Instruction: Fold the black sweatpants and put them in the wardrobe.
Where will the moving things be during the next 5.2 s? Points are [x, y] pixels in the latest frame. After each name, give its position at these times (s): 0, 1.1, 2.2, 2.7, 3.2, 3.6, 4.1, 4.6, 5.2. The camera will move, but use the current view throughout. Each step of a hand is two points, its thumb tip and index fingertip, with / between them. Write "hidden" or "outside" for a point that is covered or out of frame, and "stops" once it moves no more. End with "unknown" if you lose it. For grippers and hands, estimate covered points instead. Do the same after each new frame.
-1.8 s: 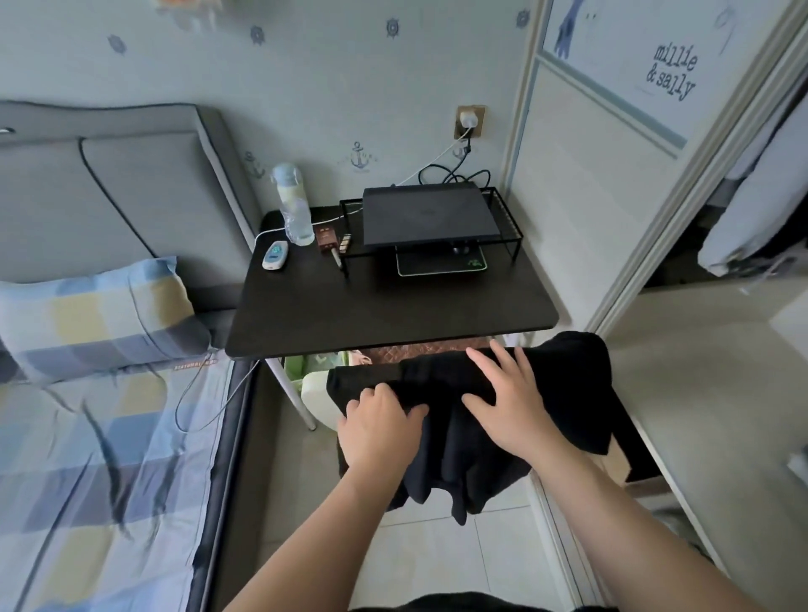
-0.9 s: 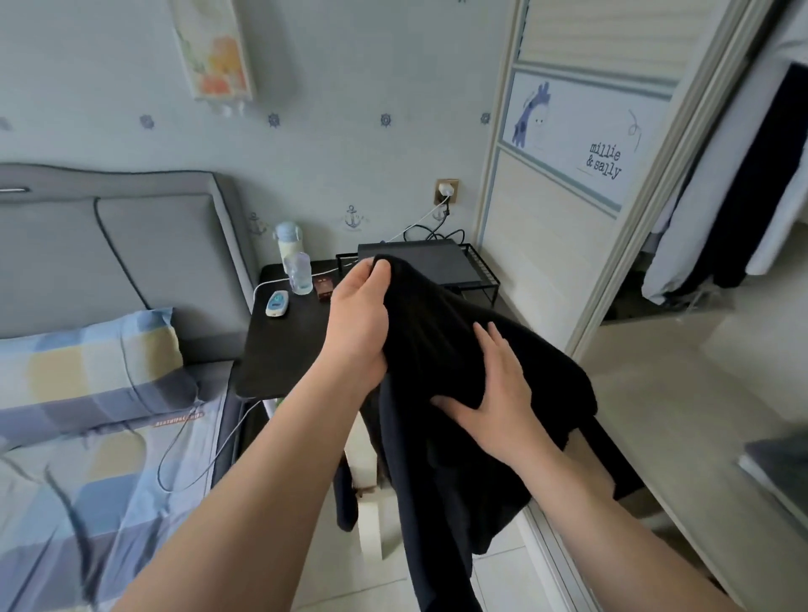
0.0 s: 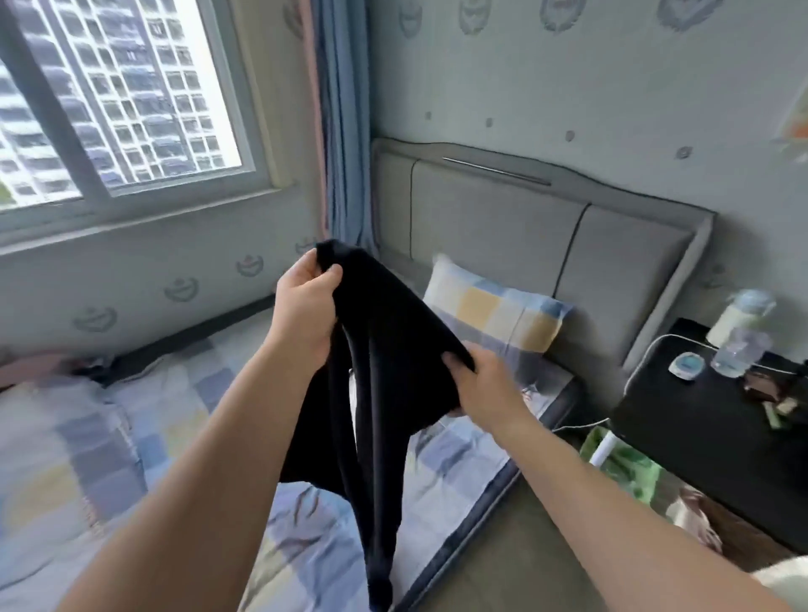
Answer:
black sweatpants with white drawstring: [372, 379] [333, 394] [304, 386] [304, 423] [302, 433] [296, 453] [301, 467] [286, 437] [215, 285]
left hand: [341, 269]/[357, 255] [289, 365]/[290, 360] [261, 355]/[265, 362] [267, 368]/[277, 376] [199, 412]/[215, 397] [157, 485]/[167, 471] [183, 524]/[191, 510] [175, 462]/[174, 472] [12, 195]/[28, 217]
right hand: [445, 353]/[435, 366] [341, 385]/[327, 363] [283, 311]/[280, 314] [299, 393]/[280, 384] [305, 393]/[302, 393] [357, 362]/[348, 370] [341, 386]/[336, 384] [331, 349]/[335, 353] [254, 152]/[264, 158]

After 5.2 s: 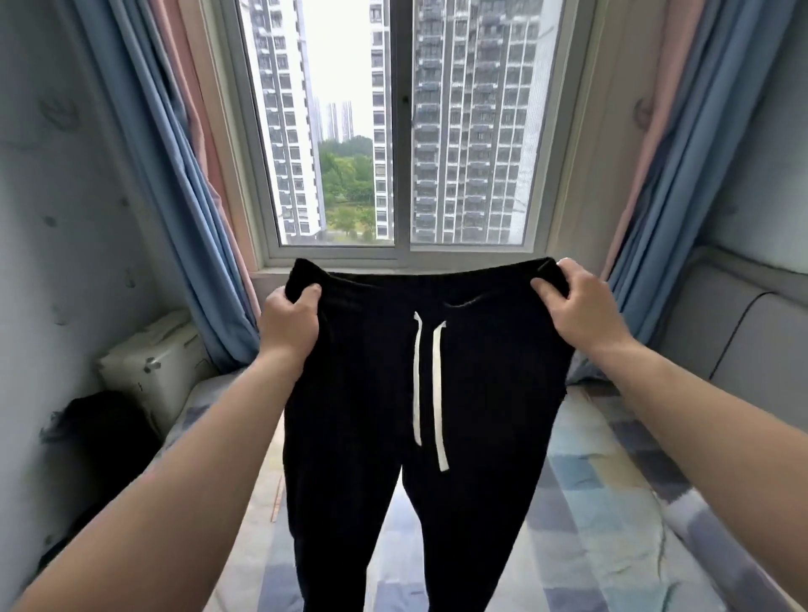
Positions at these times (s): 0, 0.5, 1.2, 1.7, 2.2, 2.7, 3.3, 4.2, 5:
black sweatpants with white drawstring: [423, 416] [431, 285] [440, 237] [371, 218] [363, 272] [398, 520] [300, 477] [294, 559] outside
left hand: [313, 282]/[317, 298] [413, 105]/[412, 111] [395, 73]/[404, 46] [274, 35]/[294, 30] outside unknown
right hand: [534, 278]/[543, 288] [466, 88]/[469, 106] [520, 97]/[537, 117] [418, 85]/[427, 86] outside unknown

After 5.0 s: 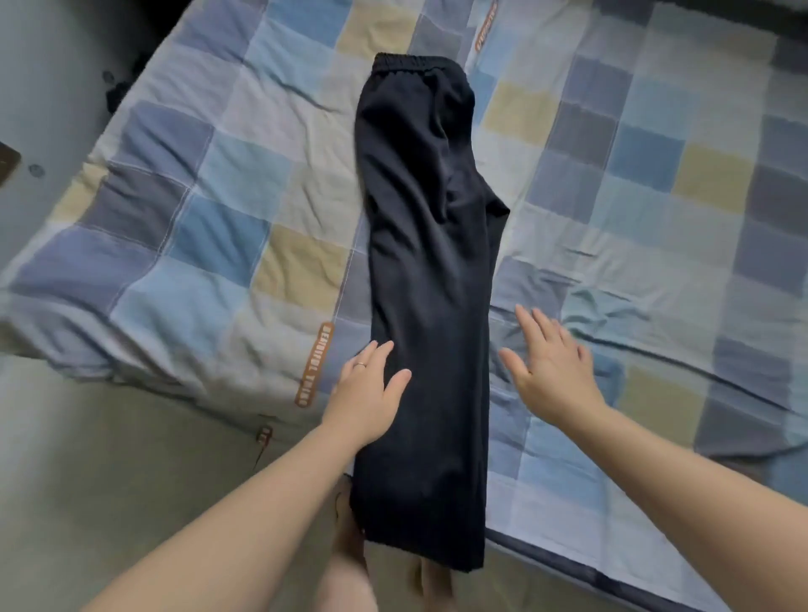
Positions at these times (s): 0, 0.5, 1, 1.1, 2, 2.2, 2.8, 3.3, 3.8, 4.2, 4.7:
black sweatpants with white drawstring: [427, 303] [427, 355] [429, 377] [429, 379] [390, 580] outside outside [412, 499] [403, 317] [414, 317] [414, 317]
left hand: [403, 368]/[388, 340] [387, 485]/[359, 466] [393, 500]/[377, 495] [390, 510]/[375, 507] outside outside outside [284, 431]/[303, 443] [358, 199]/[363, 209] [386, 218]/[388, 230] [376, 387]/[356, 378]
right hand: [504, 347]/[520, 306] [477, 477]/[499, 451] [451, 516]/[458, 504] [457, 535]/[463, 527] outside outside outside [589, 460]/[584, 460] [495, 228]/[497, 237] [472, 247]/[471, 249] [469, 397]/[492, 388]

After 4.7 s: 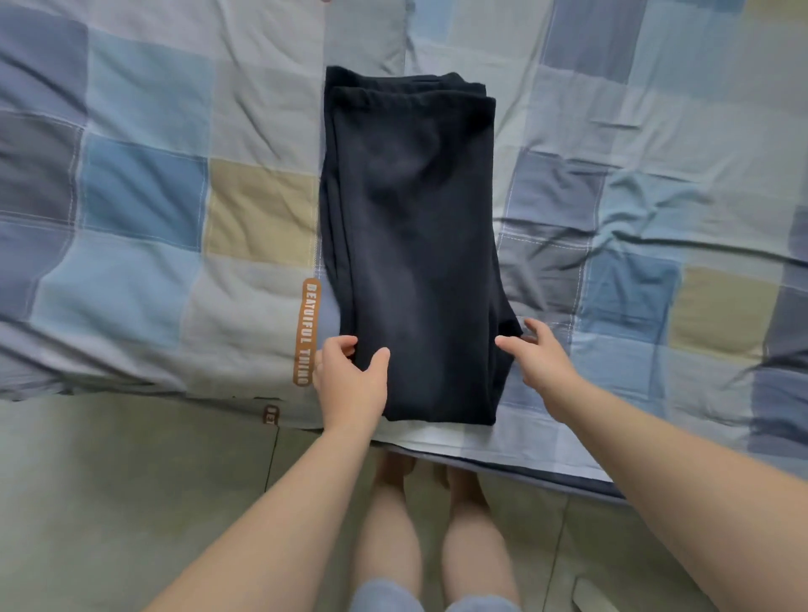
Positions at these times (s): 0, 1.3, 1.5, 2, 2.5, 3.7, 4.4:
black sweatpants with white drawstring: [417, 252] [445, 409] [441, 396] [447, 300] [435, 271] [463, 431] hidden
left hand: [383, 347]/[358, 340] [391, 535]/[366, 536] [363, 506]/[341, 494] [356, 218]/[362, 228] [410, 295]/[381, 224] [415, 399]/[428, 420] unknown
right hand: [498, 338]/[523, 319] [586, 544]/[563, 532] [585, 522]/[556, 508] [565, 266]/[542, 252] [489, 286]/[488, 271] [556, 403]/[496, 419] unknown

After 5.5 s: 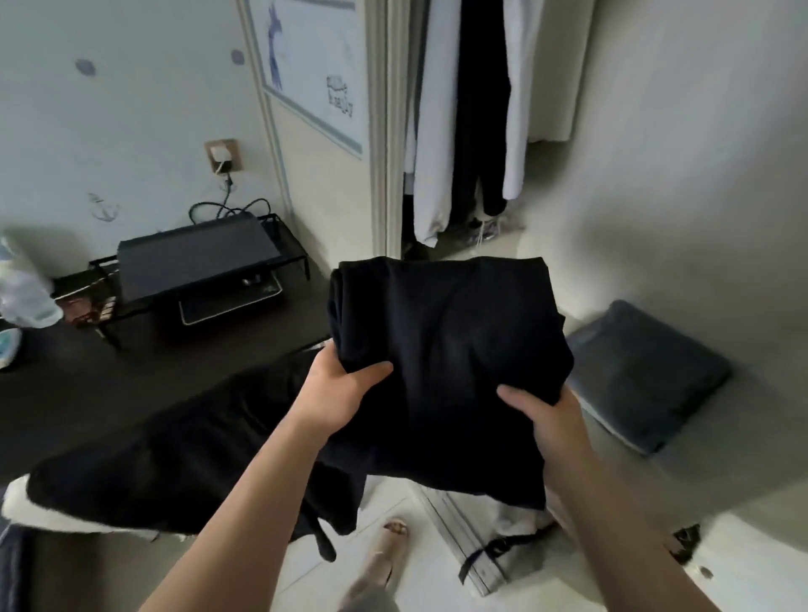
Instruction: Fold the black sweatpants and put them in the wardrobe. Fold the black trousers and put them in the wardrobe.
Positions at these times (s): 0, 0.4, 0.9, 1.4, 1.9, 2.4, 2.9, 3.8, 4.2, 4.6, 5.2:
black sweatpants with white drawstring: [448, 372] [543, 313] [618, 318] [647, 330] [642, 352] [616, 354] [616, 354] [616, 354] hidden hidden hidden
plain black trousers: [196, 454] [196, 454] [196, 454] [196, 454] [196, 454] [196, 454] [196, 454] [196, 454] [196, 454] [259, 444] outside
left hand: [390, 366]/[377, 342] [512, 296]/[512, 275] [592, 308]/[594, 298] [630, 320]/[638, 294] [626, 351]/[638, 331] [580, 370]/[595, 351] [551, 358]/[558, 339] [291, 428]/[290, 384] [170, 442]/[89, 431] [152, 466]/[139, 488] outside
right hand: [497, 394]/[510, 362] [564, 345]/[593, 340] [635, 342]/[671, 342] [665, 356]/[702, 339] [643, 375]/[678, 365] [605, 397]/[634, 388] [574, 386]/[597, 377] [375, 428]/[375, 393] [263, 438]/[308, 381] [248, 417]/[265, 423] outside

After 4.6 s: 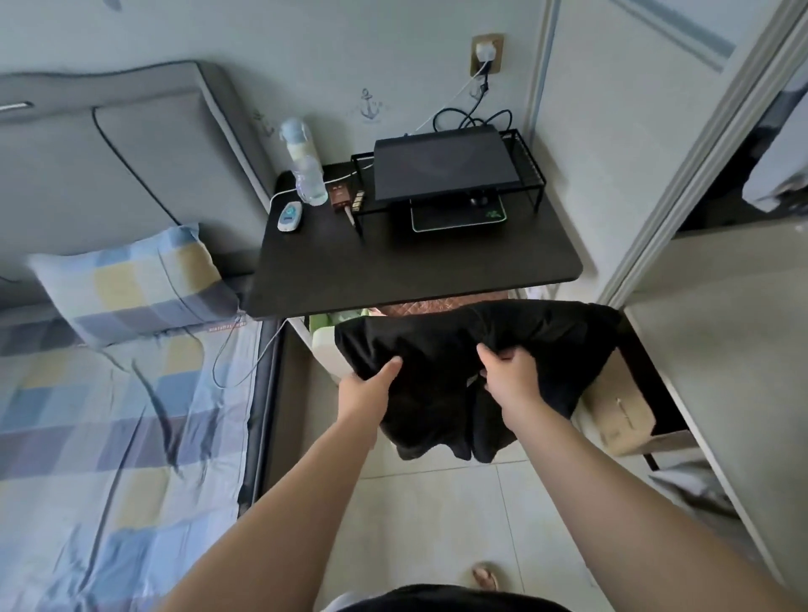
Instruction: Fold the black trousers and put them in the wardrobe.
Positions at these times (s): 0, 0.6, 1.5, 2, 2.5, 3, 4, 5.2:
plain black trousers: [461, 366] [251, 406] outside outside outside outside outside outside
left hand: [399, 359]/[381, 370] [131, 369]/[142, 353] outside outside outside outside outside outside
right hand: [476, 345]/[486, 356] [277, 335]/[293, 361] outside outside outside outside outside outside

